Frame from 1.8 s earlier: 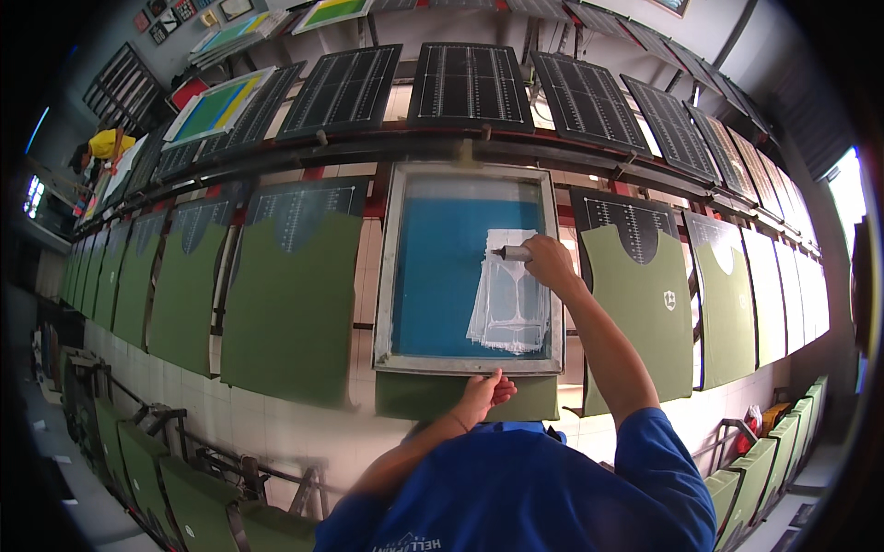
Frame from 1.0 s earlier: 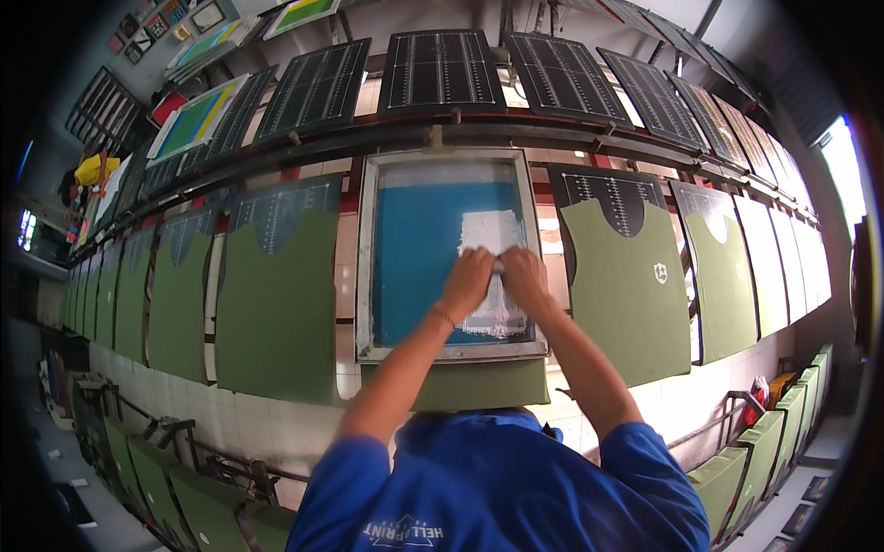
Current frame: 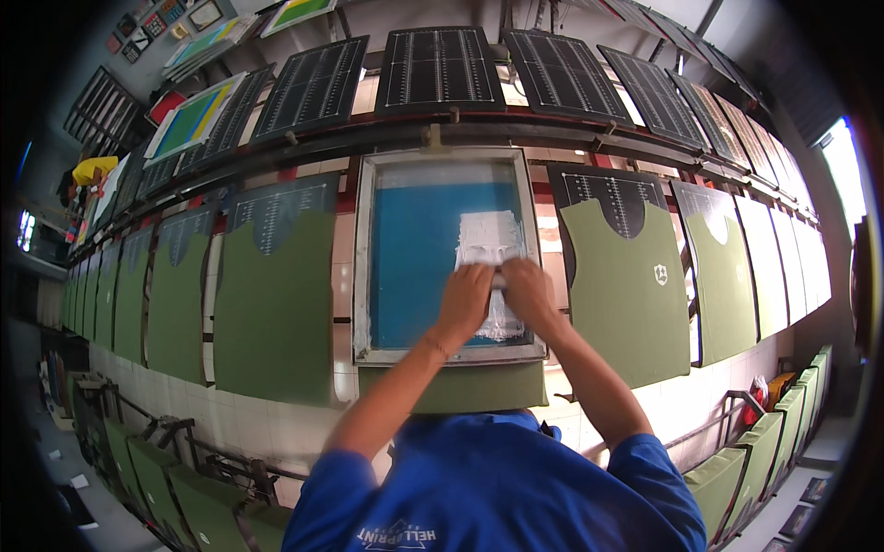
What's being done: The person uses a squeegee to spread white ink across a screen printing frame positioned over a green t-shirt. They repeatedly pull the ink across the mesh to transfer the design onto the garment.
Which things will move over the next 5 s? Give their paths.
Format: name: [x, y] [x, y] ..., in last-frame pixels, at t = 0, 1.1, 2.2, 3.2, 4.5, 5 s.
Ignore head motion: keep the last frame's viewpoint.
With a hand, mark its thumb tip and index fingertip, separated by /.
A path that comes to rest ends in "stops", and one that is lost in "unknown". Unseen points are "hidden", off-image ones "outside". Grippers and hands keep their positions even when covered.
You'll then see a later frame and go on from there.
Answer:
aluminium screen printing frame with blue mesh: [446, 253] [446, 253] [447, 252] [280, 265] [289, 265] [277, 268]
small metal-handled squeegee: [497, 276] [490, 332] [257, 349] stops
left hand: [486, 290]/[494, 273] [494, 346]/[500, 329] [367, 319]/[372, 328] [226, 324]/[235, 323] [230, 322]/[237, 325] [221, 347]/[224, 344]
right hand: [511, 283]/[502, 276] [513, 338]/[505, 323] [561, 317]/[552, 327] [371, 323]/[370, 319] [374, 324]/[379, 325] [377, 326]/[371, 327]

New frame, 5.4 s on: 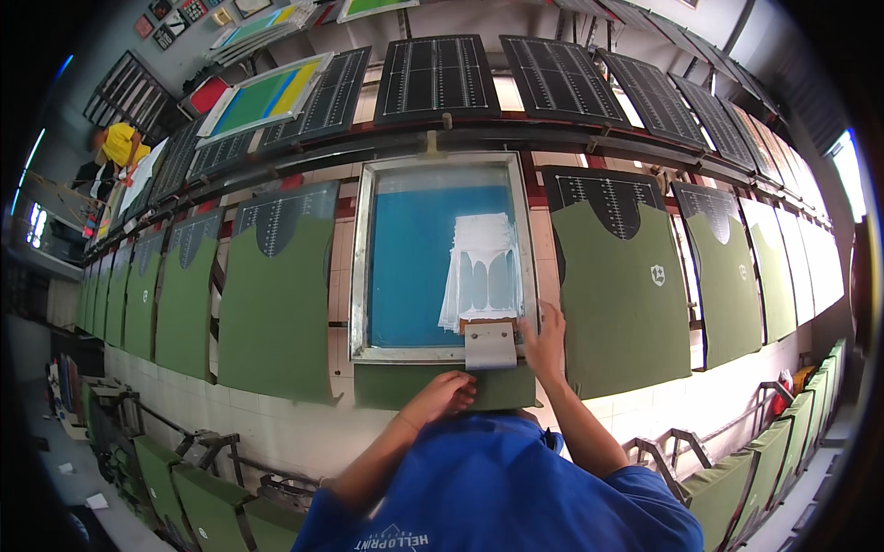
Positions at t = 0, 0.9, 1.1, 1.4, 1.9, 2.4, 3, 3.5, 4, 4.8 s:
small metal-handled squeegee: [489, 344] [477, 245] [475, 292] [479, 336] [484, 259] [482, 301] [472, 340] [485, 286] [484, 289] [475, 346]
left hand: [464, 376]/[471, 379] [481, 357]/[490, 368] [479, 355]/[488, 368] [476, 358]/[467, 346] [479, 273]/[486, 260] [476, 324]/[485, 306] [461, 356]/[472, 336] [477, 302]/[484, 286] [476, 309]/[486, 292] [490, 366]/[493, 345]
right hand: [521, 328]/[536, 309] [504, 255]/[498, 243] [507, 299]/[498, 287] [507, 347]/[498, 332] [506, 268]/[497, 262] [503, 316]/[493, 304] [487, 349]/[481, 338] [503, 299]/[494, 288] [502, 306]/[493, 293] [511, 364]/[504, 340]

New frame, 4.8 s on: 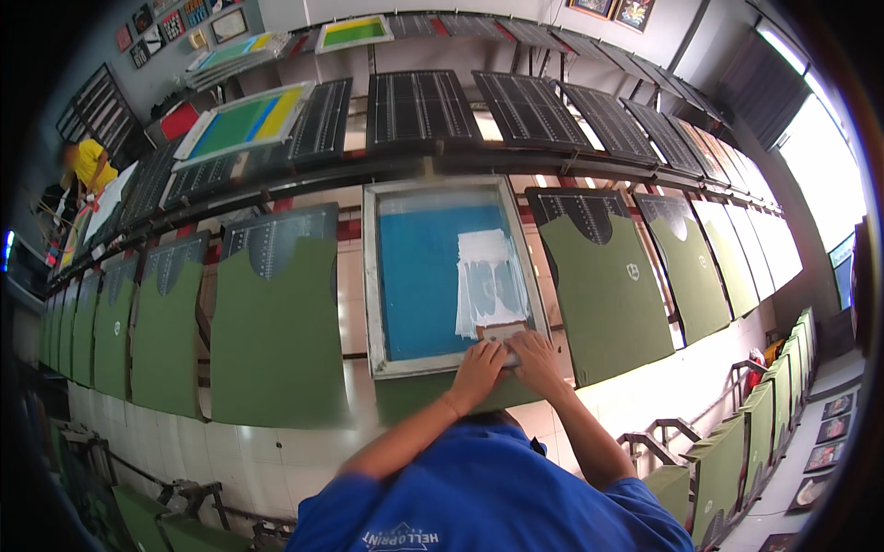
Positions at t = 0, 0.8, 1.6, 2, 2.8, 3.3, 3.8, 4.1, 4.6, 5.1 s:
aluminium screen printing frame with blue mesh: [450, 273] [447, 272] [310, 289] [278, 286] [277, 289] [288, 292] [285, 289] [288, 295] [271, 288] [275, 289]
small metal-handled squeegee: [504, 341] [280, 360] [280, 360] [280, 360] [280, 360] [280, 360] [280, 360] [280, 360] [277, 362] [271, 326]
left hand: [503, 368]/[503, 348] [378, 342]/[376, 341] [241, 358]/[247, 357] [212, 344]/[220, 346] [206, 350]/[221, 355] [219, 352]/[233, 360] [212, 362]/[218, 366] [236, 407]/[244, 408] [309, 400]/[315, 408] [323, 376]/[333, 387]
right hand: [520, 364]/[512, 342] [546, 323]/[540, 325] [433, 345]/[427, 344] [384, 333]/[377, 333] [370, 344]/[371, 342] [377, 347]/[381, 347] [378, 345]/[372, 342] [385, 353]/[378, 352] [328, 365]/[335, 345] [323, 334]/[319, 322]

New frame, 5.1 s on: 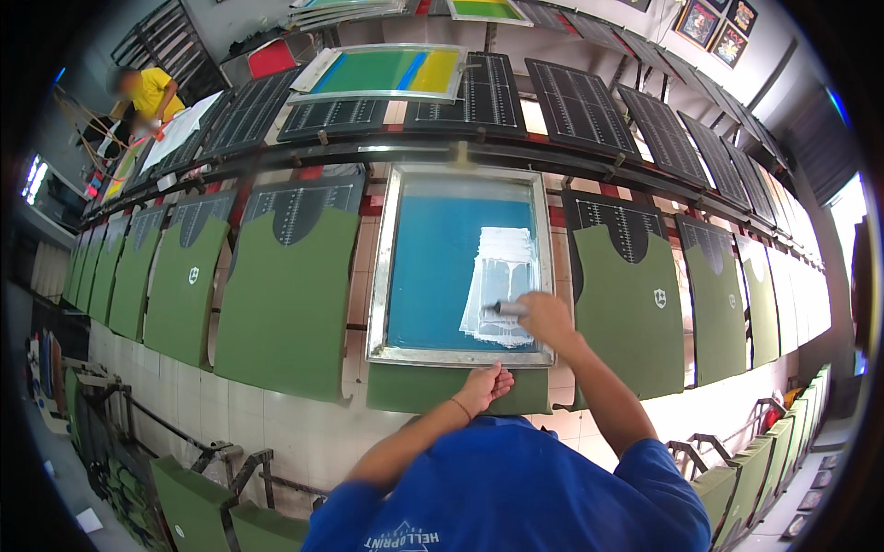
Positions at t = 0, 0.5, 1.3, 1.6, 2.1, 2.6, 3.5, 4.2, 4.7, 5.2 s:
aluminium screen printing frame with blue mesh: [463, 262] [464, 262] [467, 264] [467, 264] [467, 264] [467, 264] [467, 264] [466, 266] [466, 262] [355, 268]
small metal-handled squeegee: [510, 309] [507, 264] [517, 264] [514, 319] [515, 264] [511, 347] [508, 338] [282, 326] stops
left hand: [498, 360]/[506, 372] [498, 363]/[506, 376] [499, 277]/[508, 265] [495, 331]/[507, 315] [500, 277]/[509, 265] [493, 372]/[505, 352] [503, 353]/[514, 333] [372, 322]/[363, 313] [382, 322]/[382, 326] [275, 325]/[279, 322]
right hand: [525, 319]/[521, 306] [522, 278]/[517, 268] [522, 274]/[516, 271] [521, 330]/[512, 318] [522, 277]/[516, 269] [516, 369]/[509, 351] [524, 350]/[518, 330] [564, 333]/[552, 333] [568, 331]/[555, 340] [472, 355]/[469, 356]

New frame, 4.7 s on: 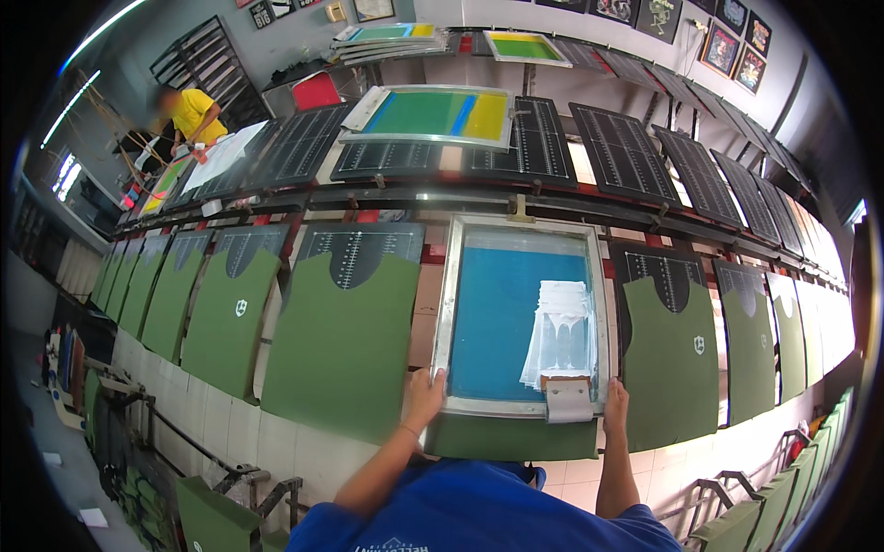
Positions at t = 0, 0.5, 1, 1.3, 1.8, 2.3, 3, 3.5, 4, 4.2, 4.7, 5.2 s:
aluminium screen printing frame with blue mesh: [524, 315] [421, 319] [354, 300] [353, 298] [357, 301] [363, 304] [370, 303] [366, 301] [365, 301] [365, 302] [352, 301] [352, 301]
small metal-handled squeegee: [568, 399] [568, 399] [568, 399] [568, 399] [568, 399] [568, 399] [568, 399] [399, 373] [411, 278] [407, 307] [390, 382] [399, 321]
left hand: [440, 371]/[439, 374] [332, 370]/[335, 366] [277, 342]/[285, 344] [272, 335]/[285, 343] [269, 336]/[284, 344] [273, 340]/[286, 350] [347, 405]/[355, 414] [377, 394]/[383, 405] [376, 397]/[384, 410] [376, 397]/[383, 410] [353, 395]/[350, 382] [365, 329]/[370, 313]
right hand: [615, 379]/[602, 387] [529, 405]/[524, 405] [441, 367]/[440, 364] [437, 366]/[435, 365] [438, 371]/[440, 370] [435, 376]/[439, 374] [438, 371]/[444, 366] [383, 386]/[381, 366] [402, 286]/[399, 276] [398, 314]/[393, 303] [381, 385]/[373, 370] [392, 329]/[385, 318]

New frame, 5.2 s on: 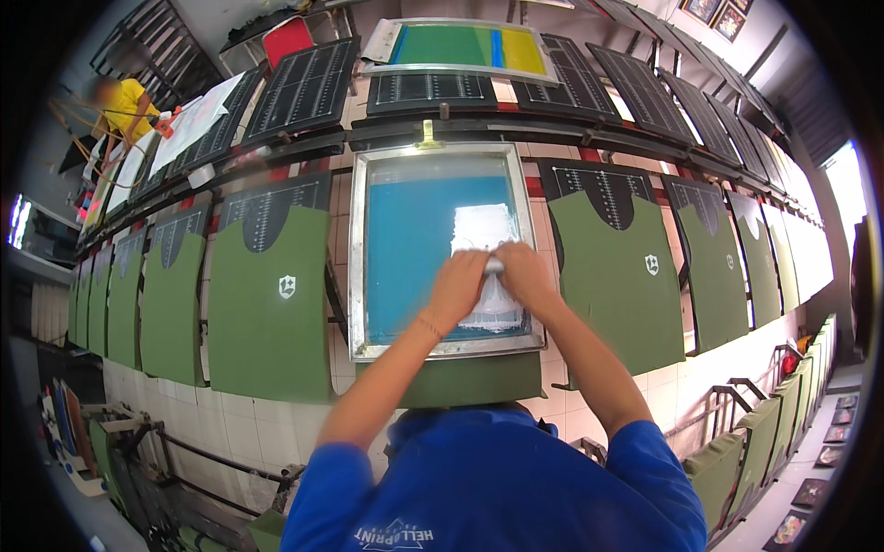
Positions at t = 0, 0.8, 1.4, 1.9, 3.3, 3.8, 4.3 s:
aluminium screen printing frame with blue mesh: [443, 248] [443, 248] [443, 248] [443, 248] [444, 251] [299, 270] [263, 264]
small metal-handled squeegee: [492, 264] [492, 288] [486, 257] [492, 312] [288, 340] stops
left hand: [484, 278]/[490, 258] [482, 302]/[490, 280] [479, 272]/[486, 253] [490, 321]/[495, 301] [359, 327]/[360, 318] [234, 336]/[241, 327] [204, 322]/[214, 316]
right hand: [506, 273]/[495, 262] [505, 292]/[495, 283] [499, 266]/[491, 259] [510, 314]/[501, 298] [558, 314]/[548, 313] [413, 329]/[409, 323] [361, 311]/[358, 309]

